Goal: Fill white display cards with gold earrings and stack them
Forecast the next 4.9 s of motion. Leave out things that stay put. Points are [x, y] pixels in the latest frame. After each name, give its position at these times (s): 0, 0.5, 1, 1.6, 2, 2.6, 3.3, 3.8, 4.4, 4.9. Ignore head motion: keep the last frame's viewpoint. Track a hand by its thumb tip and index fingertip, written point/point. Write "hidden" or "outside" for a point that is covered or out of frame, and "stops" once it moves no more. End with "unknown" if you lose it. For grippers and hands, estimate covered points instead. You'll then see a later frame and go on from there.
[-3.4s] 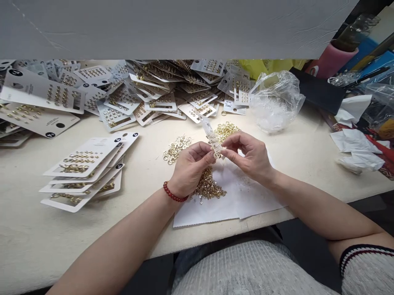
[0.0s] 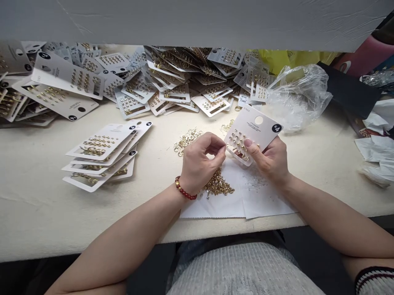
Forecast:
white display card with gold earrings: [252, 135] [251, 137] [212, 151] [198, 133] [207, 142] [216, 154] [222, 153] [227, 150] [219, 153] [236, 140]
left hand: [226, 149]/[227, 148] [226, 150]/[229, 153] [215, 135]/[224, 144] [214, 134]/[210, 133] [216, 137]/[218, 142] [220, 145]/[233, 144] [232, 152]/[232, 153] [238, 158]/[233, 154] [232, 152]/[229, 149] [238, 153]/[231, 154]
right hand: [244, 141]/[245, 141] [242, 143]/[246, 146] [248, 160]/[242, 145] [223, 175]/[226, 179] [245, 150]/[243, 155] [237, 146]/[237, 150] [234, 151]/[234, 156] [236, 151]/[234, 149] [234, 152]/[234, 154] [235, 150]/[235, 150]

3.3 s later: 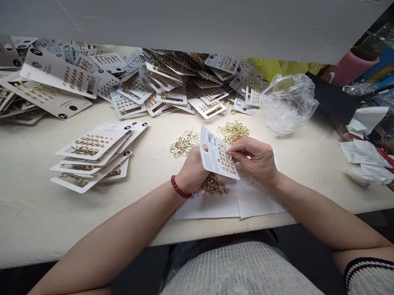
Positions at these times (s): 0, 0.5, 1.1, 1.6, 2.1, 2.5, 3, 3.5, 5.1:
white display card with gold earrings: [219, 154] [223, 150] [216, 154] [231, 141] [211, 160] [214, 154] [227, 147] [217, 153] [215, 156]
right hand: [230, 152]/[229, 156] [231, 152]/[229, 150] [230, 153]/[230, 155] [231, 151]/[231, 151] [233, 150]/[234, 149] [233, 150]/[232, 152] [229, 154]/[229, 150] [229, 155]/[231, 150] [234, 154]/[236, 150]

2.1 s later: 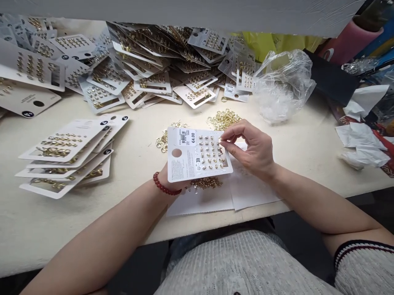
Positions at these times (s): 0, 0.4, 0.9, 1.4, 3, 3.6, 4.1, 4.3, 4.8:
white display card with gold earrings: [198, 154] [201, 147] [216, 140] [205, 147] [203, 149] [207, 150] [206, 150] [207, 151] [215, 150]
right hand: [223, 142]/[223, 141] [223, 142]/[221, 144] [219, 147]/[219, 142] [218, 148]/[220, 142] [223, 146]/[225, 142] [223, 148]/[226, 145] [224, 147]/[226, 146] [223, 147]/[226, 146] [223, 148]/[224, 150]

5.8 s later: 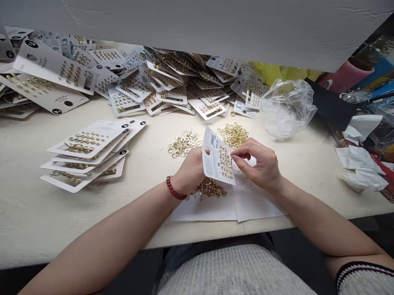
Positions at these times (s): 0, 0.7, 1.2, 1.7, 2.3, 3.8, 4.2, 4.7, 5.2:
white display card with gold earrings: [218, 157] [234, 149] [248, 136] [244, 139] [242, 140] [208, 139] [194, 144] [193, 137] [197, 142]
left hand: [229, 157]/[229, 159] [225, 152]/[220, 156] [198, 135]/[199, 138] [203, 146]/[200, 148] [218, 148]/[220, 147] [229, 155]/[225, 148] [216, 145]/[218, 152] [217, 147]/[217, 152] [223, 149]/[219, 157]
right hand: [234, 155]/[232, 159] [246, 173]/[231, 149] [257, 136]/[258, 151] [253, 138]/[254, 150] [250, 141]/[250, 152] [245, 164]/[233, 142] [228, 158]/[227, 161] [218, 162]/[220, 167] [228, 160]/[228, 165]

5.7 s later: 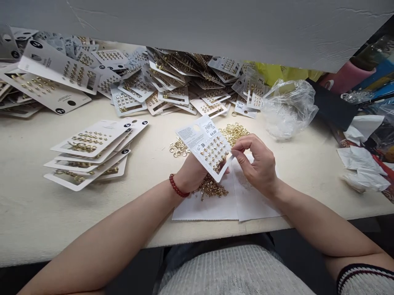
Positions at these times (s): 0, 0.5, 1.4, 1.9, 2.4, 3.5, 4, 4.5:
white display card with gold earrings: [207, 147] [220, 139] [207, 151] [217, 170] [194, 141] [212, 158] [214, 159] [219, 161]
left hand: [229, 152]/[223, 162] [232, 158]/[227, 157] [227, 154]/[224, 161] [223, 163]/[223, 159] [215, 145]/[216, 151] [215, 148]/[222, 155] unknown

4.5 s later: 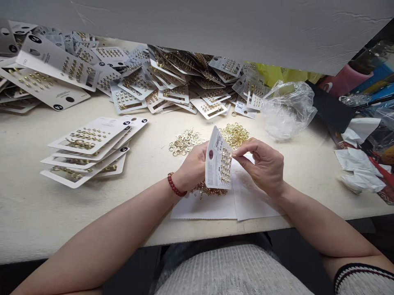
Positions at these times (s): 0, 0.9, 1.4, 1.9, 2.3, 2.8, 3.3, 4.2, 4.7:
white display card with gold earrings: [219, 161] [210, 156] [213, 157] [211, 164] [208, 163] [222, 158] [224, 159] [226, 143] [224, 147]
right hand: [236, 156]/[236, 156] [234, 156]/[234, 159] [234, 157]/[231, 163] [238, 147]/[233, 146] [234, 159]/[232, 157] [237, 152]/[232, 152] [235, 152]/[227, 156] [234, 155]/[222, 157] [234, 155]/[224, 158]

